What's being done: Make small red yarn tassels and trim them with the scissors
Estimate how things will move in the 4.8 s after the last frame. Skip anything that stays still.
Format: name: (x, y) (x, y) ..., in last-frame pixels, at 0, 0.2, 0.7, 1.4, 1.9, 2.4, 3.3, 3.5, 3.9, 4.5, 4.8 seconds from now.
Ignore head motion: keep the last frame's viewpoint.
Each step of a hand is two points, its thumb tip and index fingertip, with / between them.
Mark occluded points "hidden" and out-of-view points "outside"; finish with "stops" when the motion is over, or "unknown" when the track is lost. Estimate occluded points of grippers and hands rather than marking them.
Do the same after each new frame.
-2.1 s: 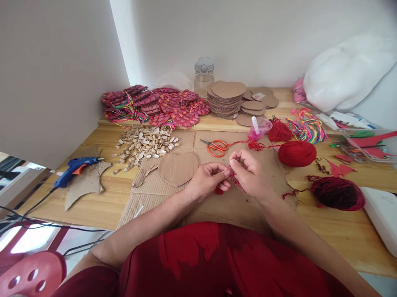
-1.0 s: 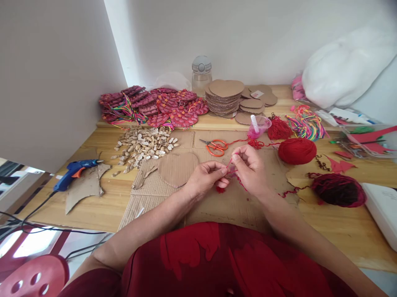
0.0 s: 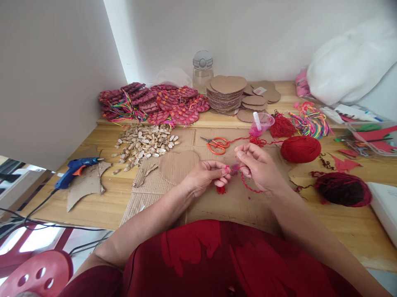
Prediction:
small red yarn tassel: (221, 186) (221, 186) (217, 179) (220, 185) (216, 180) (216, 184) (203, 160) (208, 163) (222, 172) hidden hidden
crinkled red-pink yarn strand: (246, 183) (247, 171) (225, 164) (229, 167) (236, 171) (227, 169) stops
left hand: (232, 170)/(228, 171) (232, 170)/(228, 172) (226, 162)/(223, 164) (231, 169)/(227, 171) (224, 163)/(222, 165) (229, 169)/(225, 171) (221, 171)/(226, 168) (227, 168)/(229, 165) (224, 161)/(229, 165) (224, 166)/(230, 161) (226, 168)/(229, 164)
right hand: (236, 150)/(238, 153) (244, 146)/(245, 149) (228, 163)/(233, 182) (227, 156)/(227, 161) (241, 148)/(239, 145) (226, 159)/(226, 163) (229, 156)/(233, 161) (232, 154)/(234, 160) (232, 162)/(231, 166) (228, 162)/(234, 165) (228, 165)/(232, 168)

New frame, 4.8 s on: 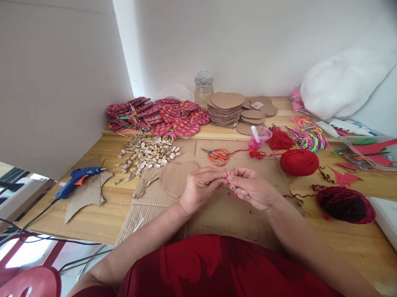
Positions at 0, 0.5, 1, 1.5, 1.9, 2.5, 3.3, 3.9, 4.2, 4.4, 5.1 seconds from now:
small red yarn tassel: hidden hidden (218, 185) (216, 186) (216, 185) (218, 189) (210, 180) (211, 179) (213, 177) (213, 180) hidden
crinkled red-pink yarn strand: (228, 178) (228, 178) (224, 180) (223, 183) (225, 180) (226, 181) (222, 181) (215, 184) (252, 195) (258, 197) (226, 174)
left hand: (226, 180)/(229, 176) (223, 177)/(225, 179) (220, 169)/(217, 173) (219, 167)/(216, 170) (218, 165)/(214, 169) (229, 176)/(224, 179) (213, 161)/(210, 165) (215, 166)/(212, 172) (216, 169)/(214, 175) (218, 167)/(216, 171) (225, 175)/(225, 175)
right hand: (227, 177)/(232, 181) (227, 174)/(232, 178) (223, 175)/(222, 178) (221, 177)/(224, 179) (228, 171)/(227, 173) (227, 170)/(230, 177) (222, 178)/(224, 178) (216, 187)/(218, 194) (213, 192)/(217, 200) (215, 185)/(218, 191) (229, 168)/(233, 173)

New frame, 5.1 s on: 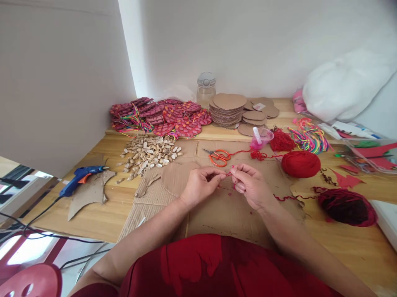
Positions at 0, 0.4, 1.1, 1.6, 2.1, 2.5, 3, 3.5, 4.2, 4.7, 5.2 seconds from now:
orange-handled scissors: (217, 157) (217, 157) (217, 157) (217, 157) (217, 157) (217, 157) (217, 157) (217, 157) (217, 157) (215, 156) (225, 151)
crinkled red-pink yarn strand: (228, 174) (229, 174) (230, 176) (231, 176) (231, 176) (230, 174) (228, 176) (230, 176) (245, 185) stops
right hand: (231, 167)/(235, 173) (232, 168)/(236, 173) (234, 169)/(238, 174) (231, 171)/(236, 176) (232, 172)/(236, 176) (231, 177)/(225, 170) (231, 176)/(225, 176) (233, 176)/(228, 178) (236, 154)/(234, 151) (223, 154)/(223, 152) (228, 153)/(229, 155)

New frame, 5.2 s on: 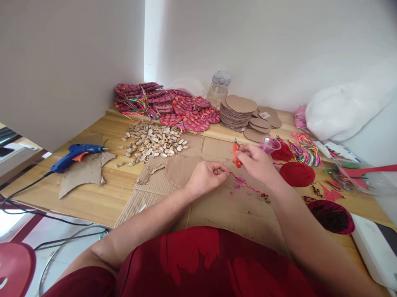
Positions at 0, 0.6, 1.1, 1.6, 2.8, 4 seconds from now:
small red yarn tassel: hidden (218, 190) (217, 192) (217, 191) (216, 190) (226, 192)
orange-handled scissors: (236, 153) (243, 205) (243, 201) (241, 202) (248, 198) (230, 163)
crinkled red-pink yarn strand: (247, 186) (253, 189) (253, 189) (253, 190) (286, 204) (286, 204)
left hand: (229, 173)/(228, 176) (233, 174)/(230, 177) (234, 176)/(232, 179) (234, 176)/(230, 179) (234, 175)/(230, 177) (238, 171)/(233, 175)
right hand: (236, 155)/(236, 157) (236, 199)/(240, 214) (235, 196)/(241, 210) (232, 199)/(240, 209) (239, 192)/(246, 204) (227, 178)/(224, 167)

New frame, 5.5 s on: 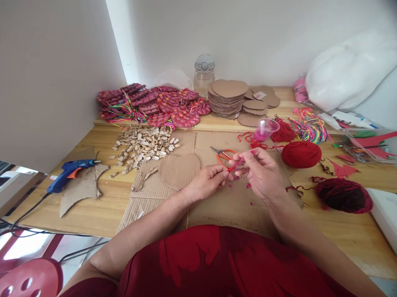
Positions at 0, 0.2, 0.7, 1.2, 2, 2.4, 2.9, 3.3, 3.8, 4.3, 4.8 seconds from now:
small red yarn tassel: (233, 167) (235, 169) (225, 173) (228, 174) (233, 174) (230, 170) (227, 167) (230, 174) (231, 172) (225, 176) (225, 174)
left hand: (232, 172)/(233, 182) (232, 175)/(234, 185) (223, 162)/(224, 161) (232, 172)/(233, 169) (236, 175)/(232, 179) (232, 171)/(230, 182) (221, 171)/(226, 168) (233, 175)/(235, 158) (234, 172)/(234, 176) (230, 165)/(233, 170) (231, 169)/(231, 174)
right hand: (245, 152)/(244, 157) (250, 150)/(248, 154) (237, 160)/(232, 165) (234, 165)/(228, 171) (240, 161)/(232, 164) (243, 160)/(237, 163) (257, 153)/(253, 157) (235, 165)/(233, 170) (239, 160)/(234, 166) (244, 155)/(241, 159) (241, 156)/(238, 161)

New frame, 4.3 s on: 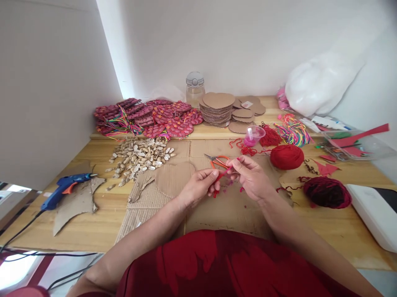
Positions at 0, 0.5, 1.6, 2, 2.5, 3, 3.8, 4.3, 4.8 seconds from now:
small red yarn tassel: (218, 181) (219, 179) (211, 189) (212, 186) (214, 195) (215, 197) (213, 200) (209, 196) (203, 179)
crinkled red-pink yarn strand: (285, 190) (285, 190) (259, 190) (238, 186) (234, 188) (229, 186) (235, 192) (237, 187) (235, 175)
left hand: (221, 170)/(226, 175) (223, 175)/(224, 179) (222, 174)/(221, 180) (223, 173)/(223, 180) (228, 179)/(226, 185) (229, 181)/(228, 186) (229, 188)/(229, 194) (224, 185)/(227, 189) (206, 163)/(208, 164)
right hand: (233, 161)/(231, 164) (231, 162)/(229, 166) (266, 198)/(263, 197) (245, 188)/(243, 189) (239, 190)/(232, 189) (234, 189)/(230, 180) (242, 189)/(242, 195) (250, 185)/(249, 188) (257, 184)/(256, 187)

